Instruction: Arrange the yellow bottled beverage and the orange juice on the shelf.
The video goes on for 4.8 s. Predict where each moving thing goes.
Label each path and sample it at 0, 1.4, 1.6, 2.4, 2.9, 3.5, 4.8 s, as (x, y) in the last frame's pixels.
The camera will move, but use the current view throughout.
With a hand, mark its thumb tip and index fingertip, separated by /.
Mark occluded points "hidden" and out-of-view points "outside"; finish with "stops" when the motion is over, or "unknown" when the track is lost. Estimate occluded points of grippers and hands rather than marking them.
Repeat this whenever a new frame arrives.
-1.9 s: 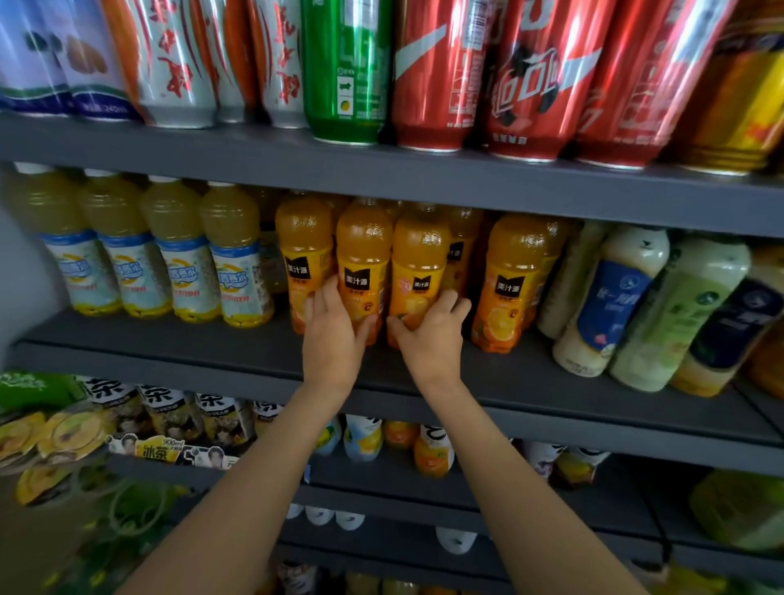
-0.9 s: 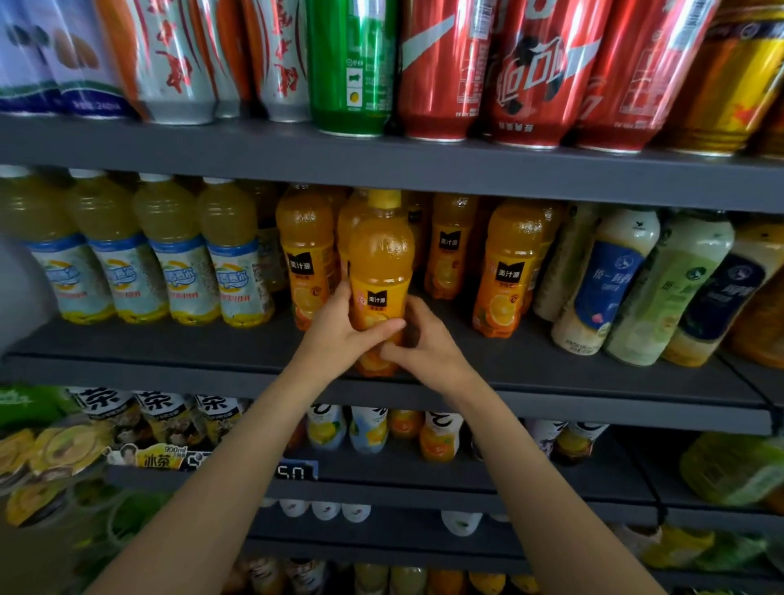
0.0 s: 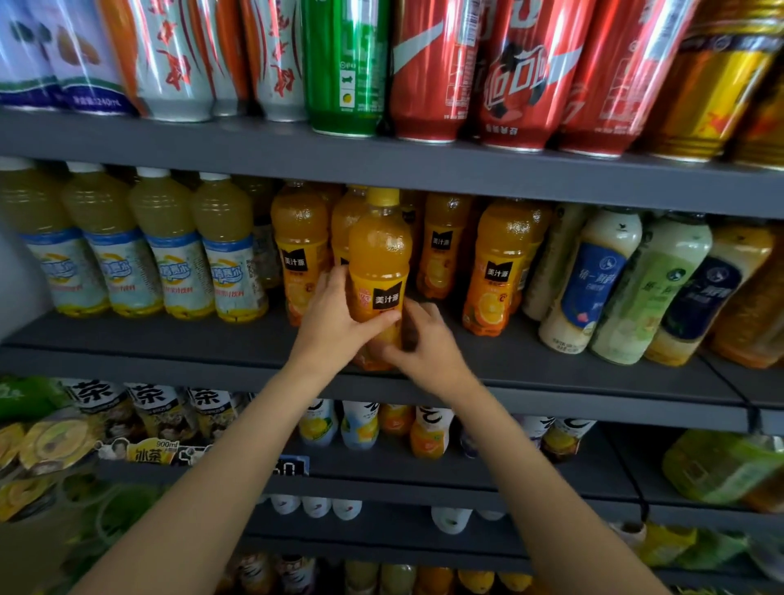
orange juice bottle with yellow cap: (348, 231) (348, 231) (348, 231) (348, 231) (348, 231) (348, 231) (362, 256)
orange juice bottle with yellow cap: (379, 278) (345, 276) (345, 276) (344, 277) (411, 279) (424, 254) (406, 250)
orange juice bottle with yellow cap: (442, 245) (410, 237) (412, 240) (412, 240) hidden hidden hidden
orange juice bottle with yellow cap: (500, 267) (500, 267) (500, 267) (500, 267) (500, 264) (494, 270) (439, 275)
left hand: (399, 308)/(361, 263) (368, 313)/(339, 264) (362, 312)/(340, 265) (361, 312)/(338, 265) (427, 310)/(399, 277) (433, 297)/(401, 267) (371, 308)/(335, 279)
right hand: (375, 340)/(392, 293) (401, 281)/(421, 263) (401, 288)/(423, 269) (403, 286)/(433, 259) (466, 296)/(506, 280) (465, 303)/(508, 280) (410, 318)/(449, 298)

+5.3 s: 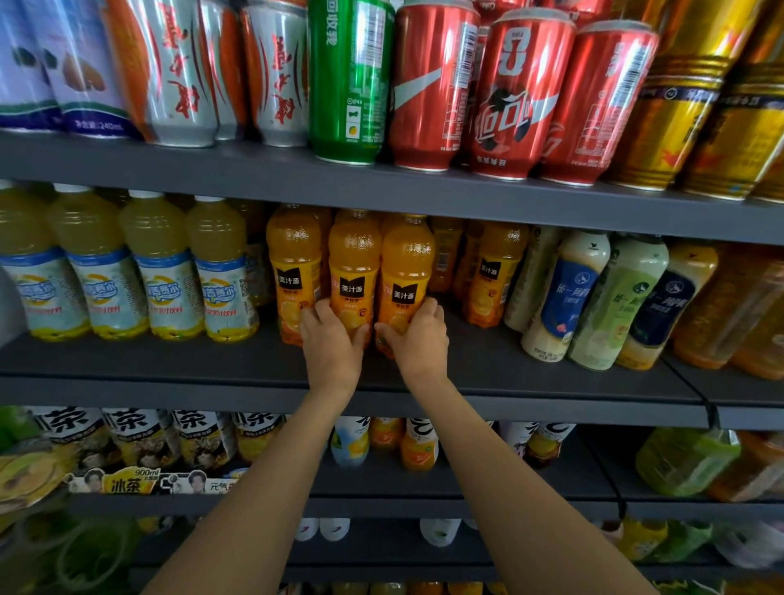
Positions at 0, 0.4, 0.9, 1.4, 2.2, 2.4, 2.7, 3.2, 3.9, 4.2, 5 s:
orange juice bottle with yellow cap: (494, 274) (494, 274) (494, 274) (497, 264) (449, 270) stops
orange juice bottle with yellow cap: (468, 260) (468, 260) (468, 260) (468, 260) (468, 260) (486, 254) (484, 262) (479, 286) (463, 286) (456, 285) (450, 285)
left hand: (364, 324)/(327, 297) (361, 324)/(325, 298) (355, 329)/(322, 296) (408, 318)/(376, 287) (407, 342)/(373, 300) (411, 339)/(376, 297) (408, 339)/(371, 298) (404, 343)/(370, 298) (405, 346)/(370, 301) (405, 342)/(371, 296) (417, 337)/(379, 301)
right hand: (379, 320)/(418, 303) (378, 323)/(415, 302) (377, 341)/(411, 323) (470, 287)/(509, 276) (479, 282)/(498, 277) (467, 272)/(486, 268) (467, 282)/(487, 281) (457, 325)/(486, 306) (431, 335)/(466, 317) (427, 335)/(462, 313) (431, 319)/(445, 289)

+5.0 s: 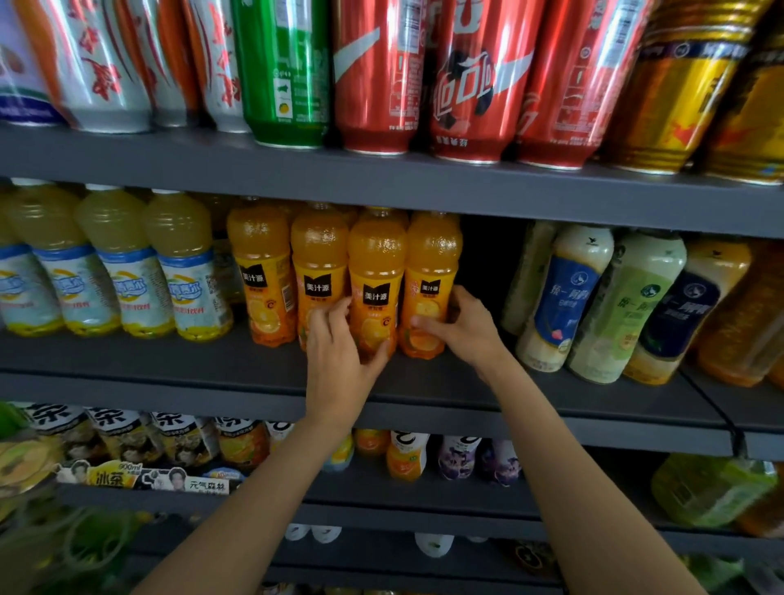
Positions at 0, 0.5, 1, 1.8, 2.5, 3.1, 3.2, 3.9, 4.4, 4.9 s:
orange juice bottle with yellow cap: (376, 282) (381, 307) (319, 299) (317, 296) (318, 296) (319, 295) (318, 296) (319, 293) (324, 294) (430, 301)
orange juice bottle with yellow cap: (424, 267) (424, 267) (480, 263) (486, 267) (486, 267) (486, 267) (486, 267) (440, 268) (423, 265) hidden
orange juice bottle with yellow cap: (430, 283) (404, 283) (375, 282) stops
orange juice bottle with yellow cap: (436, 249) (436, 249) (436, 249) (440, 229) (429, 248) (428, 247) (427, 248) hidden hidden hidden
left hand: (391, 340)/(351, 299) (421, 336)/(365, 292) (348, 319)/(305, 284) (357, 321)/(303, 277) (352, 323)/(306, 274) (347, 321)/(304, 276) (346, 321)/(302, 277) (347, 320)/(302, 279) (352, 323)/(314, 282) (445, 341)/(409, 291)
right hand: (409, 320)/(431, 287) (438, 307)/(454, 275) (454, 301)/(492, 284) (422, 257)/(431, 255) (407, 281)/(442, 261) (430, 293)/(452, 264) (434, 294)/(452, 265) (420, 304)/(452, 289) (408, 315)/(443, 281) (412, 359)/(431, 323)

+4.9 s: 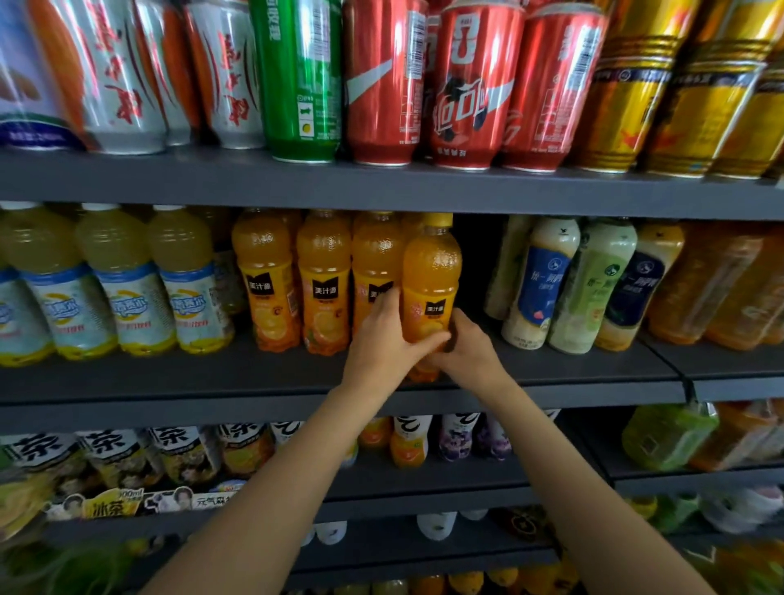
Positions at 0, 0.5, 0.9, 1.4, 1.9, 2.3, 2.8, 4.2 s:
orange juice bottle with yellow cap: (267, 280) (267, 280) (267, 280) (267, 280) (267, 280) (267, 280) (267, 280) (249, 275)
orange juice bottle with yellow cap: (429, 296) (430, 286) (429, 282) (431, 286) (431, 287) (429, 282) (429, 281) (421, 280)
left hand: (448, 329)/(409, 288) (384, 331)/(355, 323) (385, 332)/(354, 322) (375, 336)/(351, 320) (366, 333)/(353, 320) (367, 330)/(354, 320) (363, 336)/(348, 317) (274, 353)/(276, 318)
right hand: (416, 349)/(429, 316) (409, 331)/(442, 302) (408, 324)/(441, 302) (401, 312)/(452, 280) (410, 329)/(437, 301) (401, 321)/(444, 306) (399, 337)/(454, 298) (335, 358)/(318, 317)

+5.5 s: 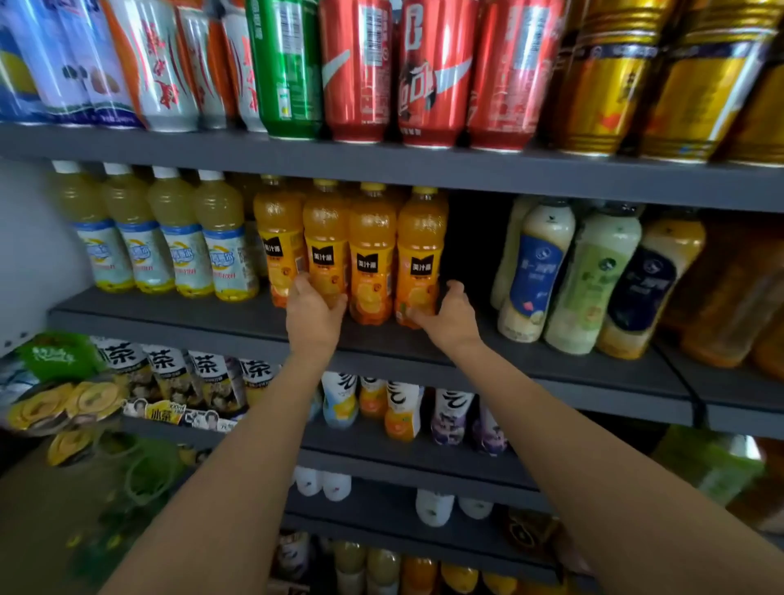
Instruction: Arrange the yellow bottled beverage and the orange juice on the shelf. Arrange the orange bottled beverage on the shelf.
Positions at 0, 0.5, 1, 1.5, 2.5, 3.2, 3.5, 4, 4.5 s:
orange tea bottle with white cap: (741, 301) (741, 301) (741, 301) (741, 301) (729, 293) (720, 300) (720, 296) (723, 295) (724, 289)
orange tea bottle with white cap: hidden hidden hidden hidden hidden outside (781, 272) (758, 273) outside
left hand: (342, 293)/(305, 276) (338, 292)/(297, 270) (415, 312)/(407, 283) (761, 373)/(717, 333) (755, 326)/(687, 300) (759, 343)/(687, 305) (741, 332)/(676, 306) (746, 341)/(685, 306) (741, 331)/(682, 300)
right hand: (405, 308)/(444, 283) (394, 301)/(426, 288) (489, 319)/(503, 281) outside outside (743, 334)/outside (737, 333)/outside (713, 343)/(723, 295) outside/(779, 299)

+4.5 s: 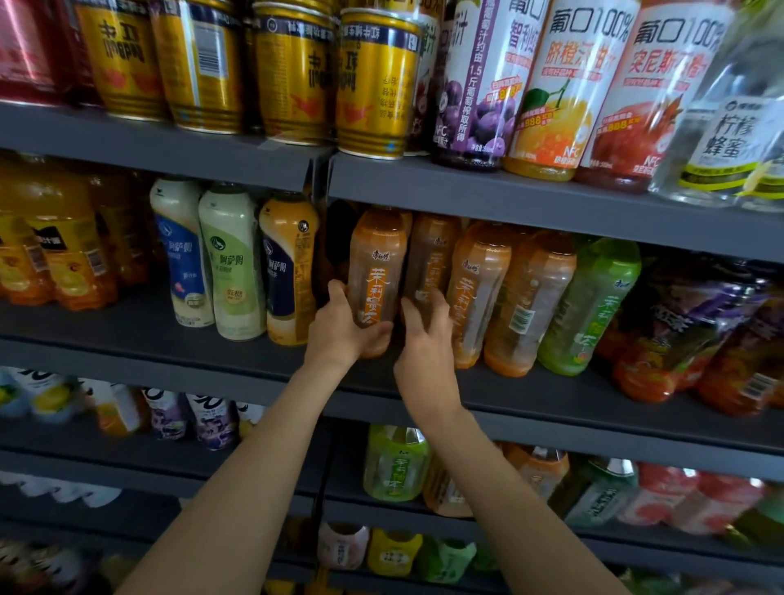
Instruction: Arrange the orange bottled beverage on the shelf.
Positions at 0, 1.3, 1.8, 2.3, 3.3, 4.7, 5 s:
orange tea bottle with white cap: (474, 294) (438, 286) (444, 287) (453, 265) (453, 265) (447, 285) (452, 289)
orange tea bottle with white cap: (529, 304) (529, 304) (529, 305) (470, 314) (465, 311) (495, 303) (502, 302)
orange tea bottle with white cap: (430, 267) (498, 280) (498, 280) (498, 280) (499, 280) hidden hidden
left hand: (391, 322)/(349, 291) (394, 337)/(358, 300) (439, 323)/(407, 288) (478, 337)/(440, 298) (466, 336)/(444, 306) (447, 325)/(408, 295) (459, 327)/(412, 302)
right hand: (412, 340)/(410, 290) (410, 341)/(443, 320) (500, 337)/(534, 332) (485, 357)/(481, 314) (473, 322)/(503, 315) (476, 343)/(503, 310) (470, 329)/(525, 325)

